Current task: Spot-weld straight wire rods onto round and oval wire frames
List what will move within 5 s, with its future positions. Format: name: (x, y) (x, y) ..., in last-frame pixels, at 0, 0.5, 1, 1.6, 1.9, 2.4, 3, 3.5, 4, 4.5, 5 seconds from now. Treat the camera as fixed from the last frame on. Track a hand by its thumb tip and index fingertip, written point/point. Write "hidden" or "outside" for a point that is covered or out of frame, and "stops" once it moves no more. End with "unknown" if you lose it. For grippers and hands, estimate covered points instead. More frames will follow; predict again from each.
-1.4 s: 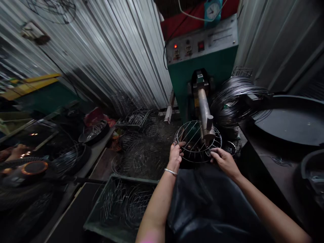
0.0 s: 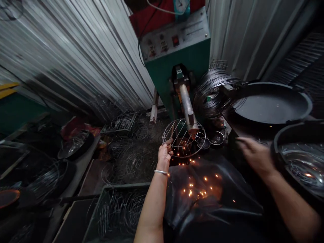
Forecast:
round wire rack: (184, 138) (183, 139) (183, 138) (182, 137) (183, 135) (184, 136) (183, 137) (187, 137) (194, 139) (192, 148) (193, 150)

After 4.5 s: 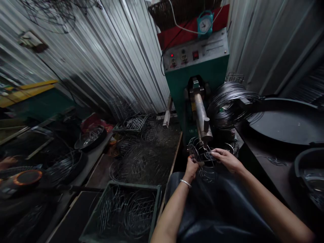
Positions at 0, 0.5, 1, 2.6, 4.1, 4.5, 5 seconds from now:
left hand: (205, 163)/(195, 156) (206, 163)/(196, 156) (203, 162)/(195, 157) (198, 162)/(193, 156) (205, 165)/(199, 154) (206, 160)/(199, 151) (205, 158)/(197, 151)
right hand: (211, 153)/(211, 157) (210, 155)/(210, 158) (209, 155)/(207, 156) (213, 165)/(211, 166) (214, 167)/(214, 168) (208, 154)/(208, 156) (214, 163)/(215, 164)

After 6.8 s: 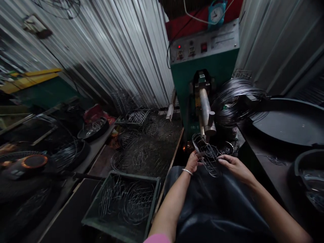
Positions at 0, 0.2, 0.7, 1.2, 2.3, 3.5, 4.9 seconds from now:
left hand: (203, 154)/(201, 151) (202, 151)/(202, 152) (202, 161)/(194, 149) (207, 161)/(204, 151) (207, 160)/(202, 148) unknown
right hand: (218, 161)/(216, 162) (215, 153)/(214, 156) (220, 161)/(218, 160) (216, 156)/(216, 159) (212, 148)/(212, 151) (216, 156)/(217, 159) (214, 152)/(212, 154)

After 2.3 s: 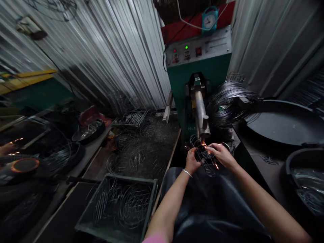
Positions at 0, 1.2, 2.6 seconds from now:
right hand: (207, 147)/(207, 150) (211, 155)/(212, 158) (208, 152)/(207, 154)

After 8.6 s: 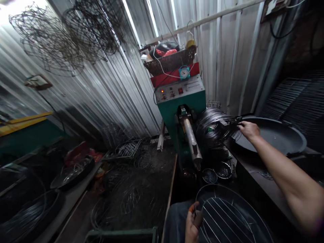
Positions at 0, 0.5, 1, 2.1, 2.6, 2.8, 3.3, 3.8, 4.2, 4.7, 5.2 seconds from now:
round wire rack: (230, 217) (233, 220) (233, 223) (232, 235) (234, 233) (235, 239) (232, 232) (233, 230) (228, 228) (212, 218) (199, 227)
large wire ring: hidden (219, 130) (228, 130) (250, 167) (251, 211) (252, 234) (237, 233) (239, 231) (231, 225) (214, 214) (203, 215)
left hand: (199, 210)/(197, 203) (201, 209)/(201, 203) (200, 210)/(200, 204) (199, 219)/(196, 211) (191, 208)/(200, 206) (185, 210)/(201, 209) (193, 212)/(200, 214) (200, 210)/(201, 213) (200, 198)/(200, 204) (184, 200)/(182, 207) (167, 212)/(166, 218)
right hand: (238, 124)/(240, 122) (232, 123)/(231, 121) (239, 118)/(236, 117) (276, 217)/(263, 206) unknown

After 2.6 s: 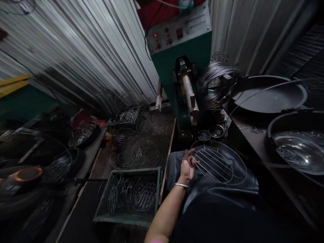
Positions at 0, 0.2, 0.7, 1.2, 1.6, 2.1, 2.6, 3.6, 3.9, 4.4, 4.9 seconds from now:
round wire rack: (217, 163) (217, 166) (216, 165) (217, 163) (214, 159) (202, 156) (192, 162) (196, 165) (197, 164) (194, 166) (203, 167)
large wire ring: (234, 152) (230, 164) (219, 165) (221, 164) (216, 158) (204, 153) (195, 155) (195, 159) (197, 159) (193, 162) (203, 163)
left hand: (187, 150)/(194, 150) (182, 152)/(194, 151) (188, 153)/(193, 154) (194, 151)/(194, 153) (195, 143)/(194, 148) (181, 146)/(179, 150) (168, 154)/(167, 158) (177, 153)/(174, 157) (181, 152)/(179, 156) (178, 165)/(175, 159) (202, 175)/(197, 157)

